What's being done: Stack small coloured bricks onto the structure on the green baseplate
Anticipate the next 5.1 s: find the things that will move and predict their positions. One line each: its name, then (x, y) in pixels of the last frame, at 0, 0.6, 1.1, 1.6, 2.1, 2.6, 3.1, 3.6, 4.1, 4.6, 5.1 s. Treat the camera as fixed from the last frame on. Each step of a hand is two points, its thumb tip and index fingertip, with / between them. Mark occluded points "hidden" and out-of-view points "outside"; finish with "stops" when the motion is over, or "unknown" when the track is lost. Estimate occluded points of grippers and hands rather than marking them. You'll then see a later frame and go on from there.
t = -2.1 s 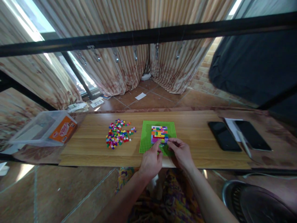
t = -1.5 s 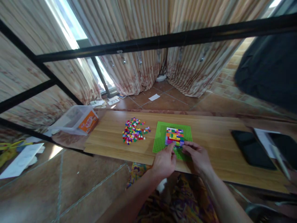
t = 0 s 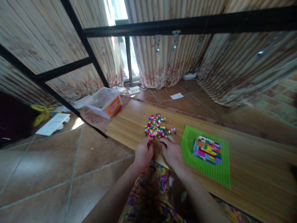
small green brick: hidden hidden (182, 152) (218, 162) (213, 153) (211, 153) hidden hidden hidden hidden hidden
small dark green brick: hidden hidden (178, 151) (188, 156) (183, 154) (182, 154) (202, 149) hidden hidden hidden hidden
left hand: (151, 144)/(154, 141) (155, 145)/(157, 142) (180, 150)/(179, 150) (189, 157)/(187, 155) (186, 157)/(183, 152) (185, 156)/(181, 153) (201, 152)/(205, 151) (211, 153)/(214, 155) (208, 153)/(212, 153) (205, 152)/(211, 152) (167, 144)/(171, 142)
right hand: (162, 143)/(158, 141) (162, 144)/(159, 142) (182, 153)/(179, 150) (220, 166)/(216, 163) (217, 154)/(210, 153) (216, 155)/(211, 153) (225, 160)/(222, 156) (234, 168)/(228, 165) (221, 153)/(221, 149) (213, 150)/(215, 146) (231, 155)/(230, 152)

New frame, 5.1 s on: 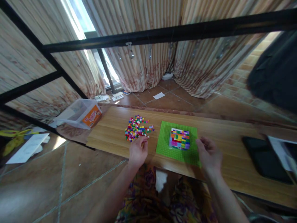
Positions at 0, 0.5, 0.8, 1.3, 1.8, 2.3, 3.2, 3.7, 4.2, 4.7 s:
left hand: (146, 143)/(149, 140) (137, 137)/(139, 135) (147, 133)/(147, 132) (150, 133)/(152, 133) (175, 139)/(177, 137) (179, 138)/(181, 140) (179, 138)/(184, 134) (178, 138)/(184, 133) (146, 134)/(148, 132) (144, 132)/(144, 132)
right hand: (197, 140)/(199, 138) (199, 145)/(198, 143) stops

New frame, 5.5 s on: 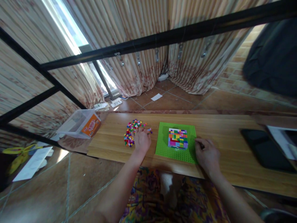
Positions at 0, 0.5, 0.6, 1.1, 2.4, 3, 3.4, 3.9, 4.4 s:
left hand: (147, 135)/(149, 134) (168, 141)/(173, 139) (172, 142)/(176, 140) (178, 142)/(181, 143) (179, 138)/(179, 140) (154, 141)/(156, 142) (147, 143)/(148, 141) (152, 140)/(154, 140) (177, 139)/(179, 141)

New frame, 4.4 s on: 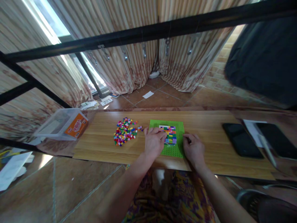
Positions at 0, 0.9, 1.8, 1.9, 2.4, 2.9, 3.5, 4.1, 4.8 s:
left hand: (166, 136)/(168, 138) (165, 139)/(167, 139) (130, 142)/(132, 139) (132, 141)/(134, 138) (135, 137)/(136, 138) (131, 142)/(134, 139) (143, 144)/(145, 145) (165, 138)/(167, 138) (165, 138)/(167, 141)

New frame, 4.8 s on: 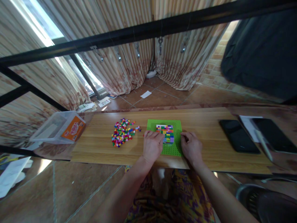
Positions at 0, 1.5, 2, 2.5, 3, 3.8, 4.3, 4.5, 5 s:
left hand: (163, 137)/(164, 141) (134, 131)/(136, 133) (157, 136)/(160, 136) (159, 135)/(162, 135) (161, 135)/(163, 136) (161, 137)/(163, 139) (157, 141)/(160, 135) (140, 145)/(142, 140) (131, 139)/(130, 137)

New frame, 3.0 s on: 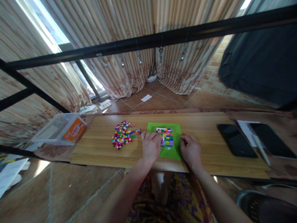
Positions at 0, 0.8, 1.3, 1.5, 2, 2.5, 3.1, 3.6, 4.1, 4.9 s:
left hand: (161, 138)/(163, 140) (161, 140)/(162, 142) (157, 144)/(160, 138) (140, 147)/(142, 143) (131, 142)/(130, 140) (131, 141)/(131, 140) (147, 139)/(147, 139) (160, 139)/(162, 140) (162, 140)/(163, 141) (160, 144)/(164, 140)

